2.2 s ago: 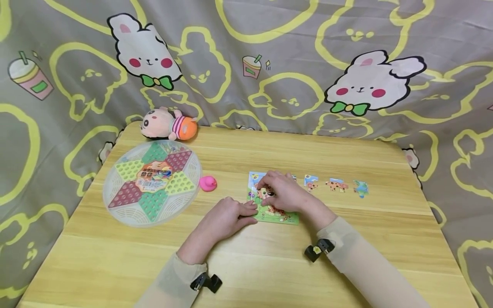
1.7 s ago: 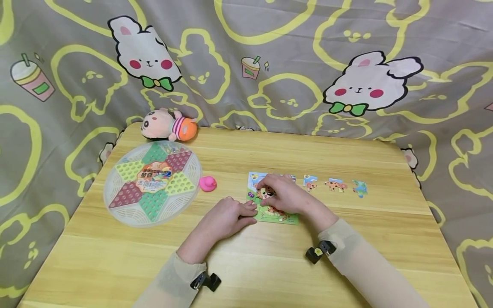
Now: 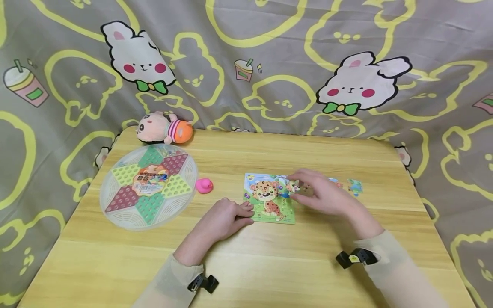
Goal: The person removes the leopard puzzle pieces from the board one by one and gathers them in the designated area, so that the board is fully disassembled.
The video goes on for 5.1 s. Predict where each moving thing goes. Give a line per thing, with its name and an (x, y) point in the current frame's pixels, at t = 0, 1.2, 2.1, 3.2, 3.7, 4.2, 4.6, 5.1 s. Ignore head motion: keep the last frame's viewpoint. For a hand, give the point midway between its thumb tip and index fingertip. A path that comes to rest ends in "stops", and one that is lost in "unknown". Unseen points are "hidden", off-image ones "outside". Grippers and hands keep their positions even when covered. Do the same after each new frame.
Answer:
leopard cheek puzzle piece with purple flower: (291, 187) (310, 200) hidden hidden hidden hidden hidden hidden
left hand: (255, 219) (255, 219) (271, 221) stops
right hand: (289, 189) (312, 203) (291, 195) (269, 195) stops

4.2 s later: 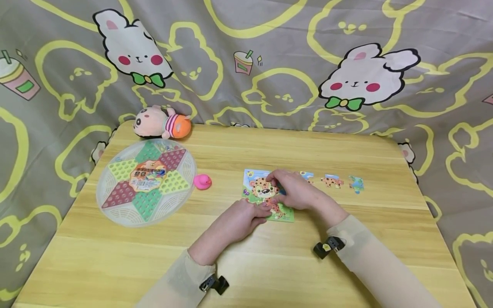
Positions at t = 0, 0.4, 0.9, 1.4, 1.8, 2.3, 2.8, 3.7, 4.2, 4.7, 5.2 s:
leopard nose puzzle piece: (267, 192) (267, 191) (268, 191) (267, 192) (268, 191) (273, 189) (302, 191) (337, 201) (336, 202) (336, 201) hidden
left hand: (270, 219) (270, 220) (270, 220) (270, 220) (270, 220) (271, 220) (271, 219) (271, 219) (270, 219) (271, 218) (284, 220)
right hand: (268, 192) (269, 192) (269, 192) (268, 192) (269, 192) (277, 190) (302, 192) (339, 202) (338, 203) (324, 198) (295, 194)

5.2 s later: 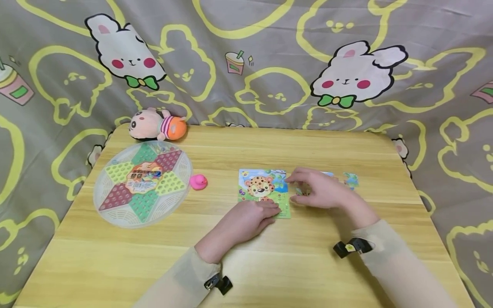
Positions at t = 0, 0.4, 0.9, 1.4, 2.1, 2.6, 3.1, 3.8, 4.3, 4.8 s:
blue and green puzzle piece: (280, 190) (280, 190) (281, 189) (281, 189) (281, 190) (280, 188) (281, 188) (301, 186) (335, 193) (354, 200)
right hand: (289, 192) (279, 192) (278, 191) (278, 195) (276, 193) (276, 194) (280, 193) (303, 189) (338, 193) (359, 202)

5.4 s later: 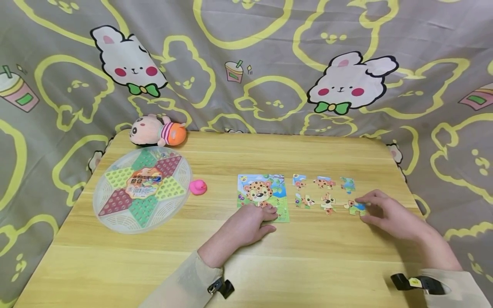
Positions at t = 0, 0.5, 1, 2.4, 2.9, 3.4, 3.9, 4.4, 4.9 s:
green grass corner puzzle piece: hidden hidden hidden (248, 211) (247, 211) (247, 211) (247, 208) (247, 207) (251, 198)
left hand: (278, 224) (279, 224) (260, 215) (264, 229) (263, 230) unknown
right hand: (360, 211) (352, 204) (321, 201) (253, 203) (246, 206) (246, 206) (247, 205) (249, 203) (252, 193)

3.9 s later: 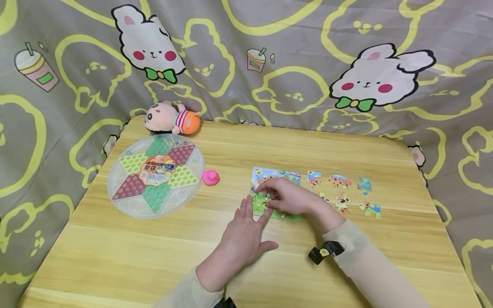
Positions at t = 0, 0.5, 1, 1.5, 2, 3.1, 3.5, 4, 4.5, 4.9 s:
green grass corner puzzle piece: (260, 204) (261, 202) (265, 193) (295, 192) (316, 211) (317, 222) stops
right hand: (260, 200) (262, 198) (267, 188) (298, 187) (319, 206) (319, 215) (316, 213) (304, 205) (287, 200) (272, 201)

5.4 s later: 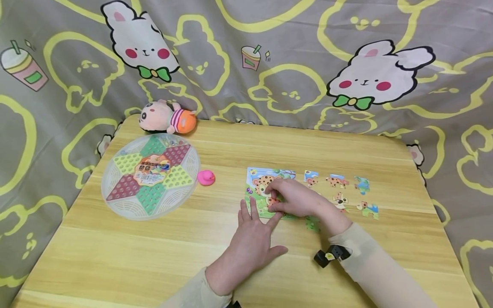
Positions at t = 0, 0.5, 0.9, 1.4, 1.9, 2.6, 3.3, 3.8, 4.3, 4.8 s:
leopard body puzzle piece: (272, 205) (273, 204) (274, 200) (279, 193) (292, 193) (322, 202) (343, 223) (344, 229) (340, 229) hidden
right hand: (267, 203) (268, 207) (269, 199) (277, 191) (292, 194) (323, 205) (345, 226) (346, 234) (336, 222) (294, 207)

